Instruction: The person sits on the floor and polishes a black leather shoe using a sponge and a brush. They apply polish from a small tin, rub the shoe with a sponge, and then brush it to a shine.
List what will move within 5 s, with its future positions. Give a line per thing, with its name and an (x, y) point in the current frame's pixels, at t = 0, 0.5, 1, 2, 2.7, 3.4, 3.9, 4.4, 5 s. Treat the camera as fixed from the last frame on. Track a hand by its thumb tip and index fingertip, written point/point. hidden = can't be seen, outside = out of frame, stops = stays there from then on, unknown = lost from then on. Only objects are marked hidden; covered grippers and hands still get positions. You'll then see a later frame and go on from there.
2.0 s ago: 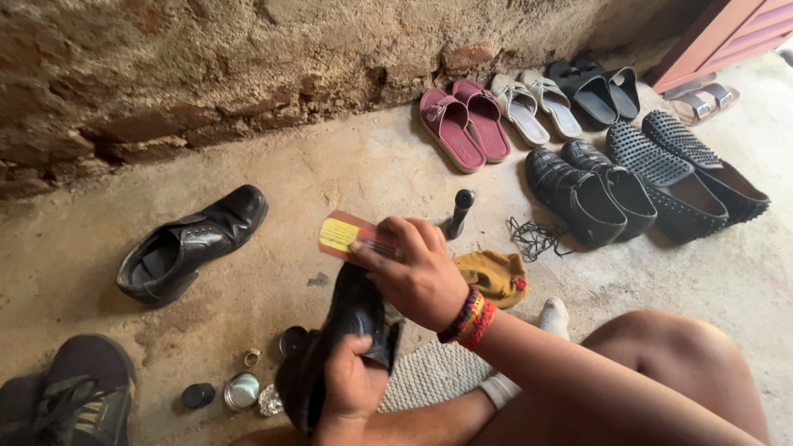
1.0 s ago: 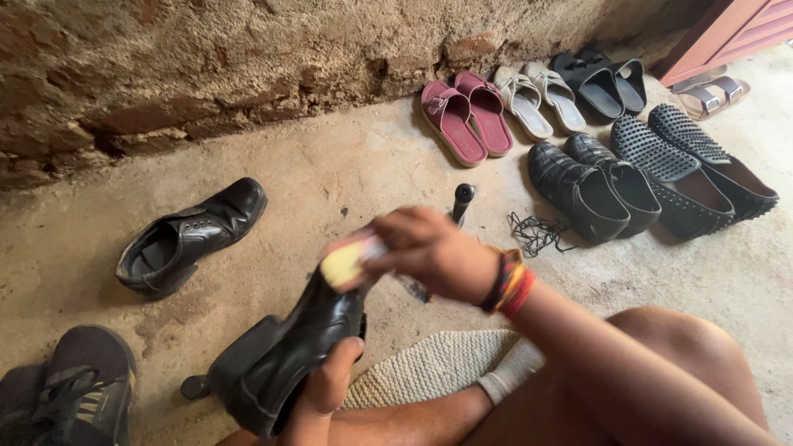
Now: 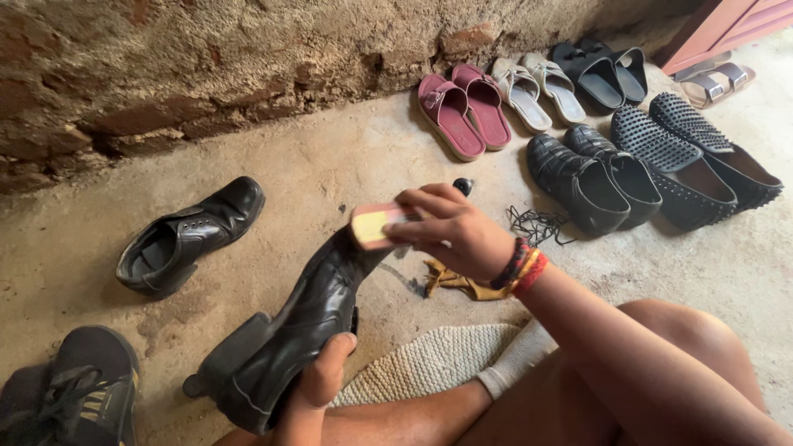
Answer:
black leather lace-up shoe: (301, 328) (313, 314) (335, 300) (312, 283) (266, 279) (322, 274) (343, 296) (357, 321) (287, 289)
wooden shoe brush with yellow label: (399, 223) (375, 243) (346, 261) (339, 299) (340, 344) (341, 321) (380, 219) (345, 222) (407, 317)
left hand: (348, 338)/(346, 300) (330, 329)/(333, 284) (277, 306)/(327, 267) (228, 341)/(300, 273) (180, 342)/(254, 256) (251, 338)/(327, 282) (333, 324)/(350, 272) (368, 339)/(373, 280) (218, 311)/(265, 266)
right hand: (407, 249)/(385, 229) (394, 264)/(369, 253) (360, 294)/(338, 262) (350, 331)/(333, 291) (344, 374)/(324, 340) (347, 360)/(325, 326) (395, 250)/(367, 232) (364, 269)/(340, 238) (396, 330)/(398, 317)

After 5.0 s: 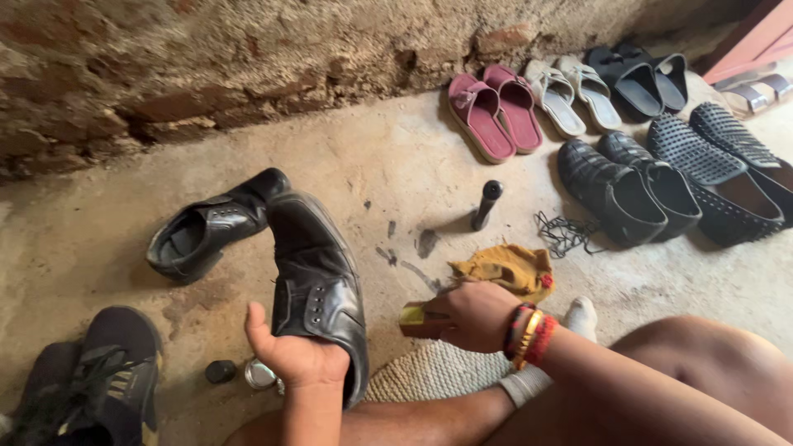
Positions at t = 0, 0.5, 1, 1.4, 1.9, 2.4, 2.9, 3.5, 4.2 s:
black leather lace-up shoe: (318, 285) (321, 281) (316, 280) (312, 279) (307, 282) (316, 274) (311, 275) (308, 271) (293, 275)
wooden shoe brush with yellow label: (436, 321) (434, 342) (436, 324) (502, 273) (466, 319) (452, 274) (462, 282) (402, 276) (384, 206)
left hand: (253, 303)/(298, 262) (250, 302)/(304, 254) (244, 301)/(296, 257) (238, 304)/(291, 255) (231, 307)/(285, 251) (239, 299)/(293, 250) (234, 303)/(288, 251) (231, 297)/(284, 253) (216, 304)/(265, 258)
right hand: (426, 334)/(426, 320) (445, 348)/(417, 317) (436, 336)/(433, 313) (490, 271)/(493, 257) (463, 322)/(448, 299) (446, 290)/(426, 270) (449, 280)/(448, 275) (389, 269)/(401, 267) (360, 212)/(375, 211)

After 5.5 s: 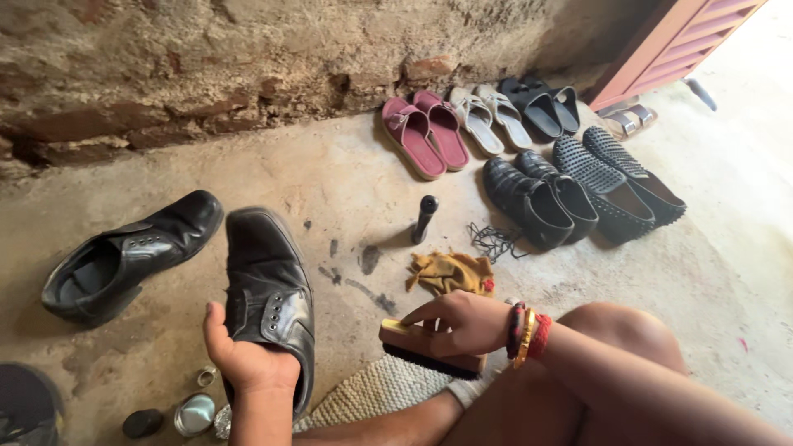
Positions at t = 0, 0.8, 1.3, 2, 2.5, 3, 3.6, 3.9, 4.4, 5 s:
black leather lace-up shoe: (270, 297) (345, 301) (319, 297) (317, 315) (317, 322) stops
wooden shoe brush with yellow label: (431, 347) (392, 240) (412, 309) (415, 325) (409, 343) (431, 300) stops
black liquid polish bottle: (424, 219) (424, 219) (424, 219) (424, 219) (424, 219) (424, 219) (425, 219) (425, 212) (509, 352) (462, 266)
small black bottle cap: (143, 424) (143, 424) (143, 424) (143, 424) (143, 424) (155, 398) (172, 364) (257, 335) (381, 324) (279, 339)
left hand: (210, 306)/(250, 266) (307, 303)/(344, 276) (279, 287)/(310, 269) (310, 334)/(308, 325) (221, 390)/(211, 358) (156, 420)/(115, 393) (191, 370)/(168, 350) (275, 348)/(252, 316) (416, 345)/(395, 304) (296, 350)/(298, 318)
right hand: (432, 348)/(407, 328) (382, 273)/(381, 221) (399, 314)/(386, 290) (408, 324)/(393, 298) (404, 336)/(384, 318) (425, 288)/(418, 285) (414, 226)/(428, 191) (404, 209)/(405, 205) (477, 343)/(431, 332) (434, 255)/(417, 253)

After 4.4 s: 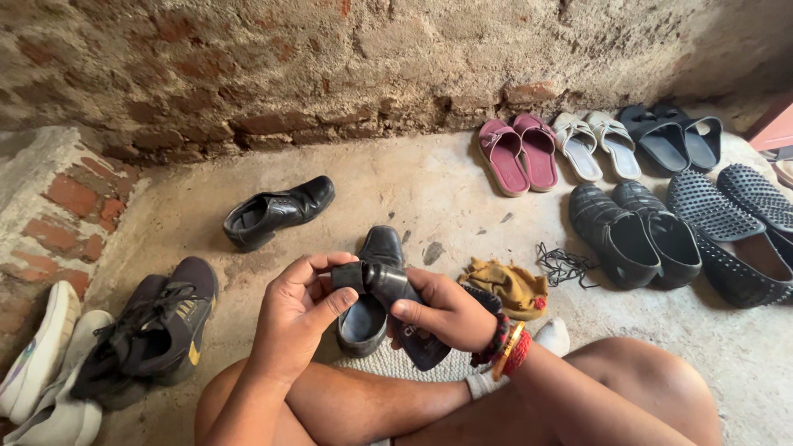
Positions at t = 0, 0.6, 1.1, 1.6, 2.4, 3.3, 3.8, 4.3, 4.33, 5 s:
black leather lace-up shoe: (369, 291) (369, 291) (369, 291) (381, 284) (364, 273) (363, 277) (363, 272) (369, 268) stops
black liquid polish bottle: (406, 315) (435, 259) (455, 233) (459, 216) (436, 231) (389, 283) (382, 294) (381, 287) (378, 284) (377, 254)
small black bottle cap: (347, 276) (320, 284) (309, 281) (302, 279) stops
left hand: (355, 292)/(351, 263) (320, 291)/(328, 270) (318, 270)/(327, 262) (386, 296)/(373, 279) (336, 265)/(353, 257) (329, 265)/(348, 258) (330, 261)/(349, 253) (339, 261)/(353, 258) (339, 260)/(354, 257) (347, 258)/(361, 255)
right hand: (395, 305)/(381, 294) (425, 248)/(418, 245) (453, 221)/(444, 223) (468, 204)/(457, 201) (446, 226)/(438, 221) (385, 298)/(391, 277) (377, 314)/(386, 300) (385, 305)/(387, 278) (384, 300)/(386, 271) (393, 268)/(398, 243)

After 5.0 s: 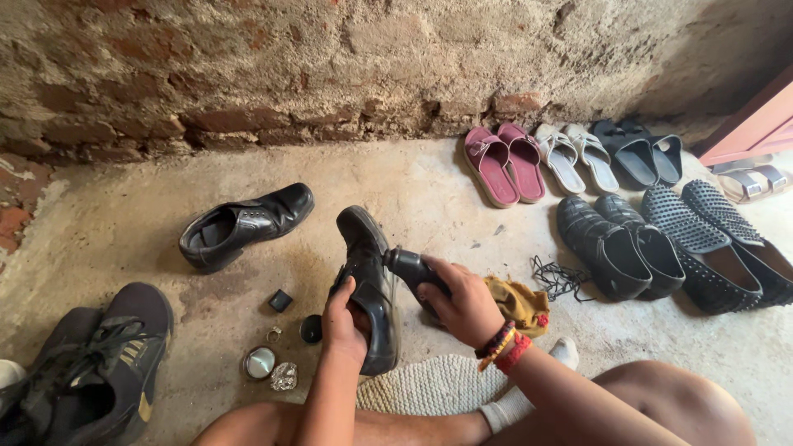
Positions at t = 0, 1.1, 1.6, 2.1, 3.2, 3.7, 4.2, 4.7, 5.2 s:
black leather lace-up shoe: (368, 287) (374, 284) (365, 277) (355, 279) (385, 295) (352, 292) (371, 275) (390, 280) (397, 285)
black liquid polish bottle: (424, 280) (419, 283) (412, 293) (416, 327) (476, 260) (479, 257) (475, 255) (472, 261) (467, 263)
left hand: (351, 279)/(363, 273) (334, 277)/(365, 277) (335, 280)/(364, 280) (318, 281)/(345, 277) (362, 280)/(373, 285) (312, 299)/(353, 288) (297, 303)/(342, 268) (284, 309)/(350, 263) (287, 312)/(353, 268)
right hand: (423, 291)/(426, 263) (425, 291)/(419, 255) (420, 305)/(407, 272) (428, 330)/(404, 302) (489, 253)/(473, 248) (494, 250)/(478, 247) (487, 249)/(479, 235) (475, 270)/(479, 220) (468, 276)/(467, 227)

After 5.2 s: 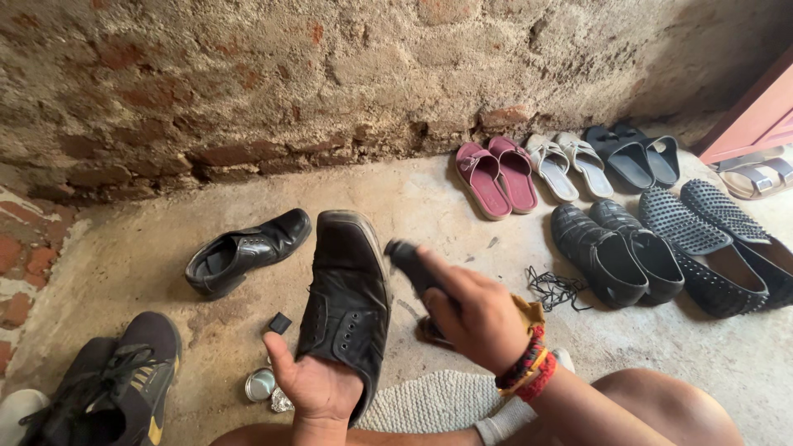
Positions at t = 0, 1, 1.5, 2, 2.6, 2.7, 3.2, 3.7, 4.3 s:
black leather lace-up shoe: (347, 307) (352, 304) (356, 307) (360, 306) (355, 309) (359, 309) (368, 315) (366, 324) (360, 328)
black liquid polish bottle: (428, 281) (425, 277) (420, 287) (412, 301) (406, 299) (399, 310) (422, 297) (442, 295) (440, 283)
left hand: (264, 335)/(334, 288) (293, 329)/(338, 284) (296, 322)/(348, 289) (296, 323)/(352, 291) (287, 325)/(352, 293) (291, 326)/(353, 293) (331, 308)/(358, 288) (355, 312)/(373, 308) (295, 320)/(274, 312)
right hand: (431, 293)/(425, 246) (432, 291)/(425, 255) (427, 305)/(404, 275) (427, 311)/(409, 279) (421, 319)/(406, 288) (419, 330)/(399, 296) (437, 306)/(421, 284) (451, 295)/(438, 273) (450, 276)/(429, 266)

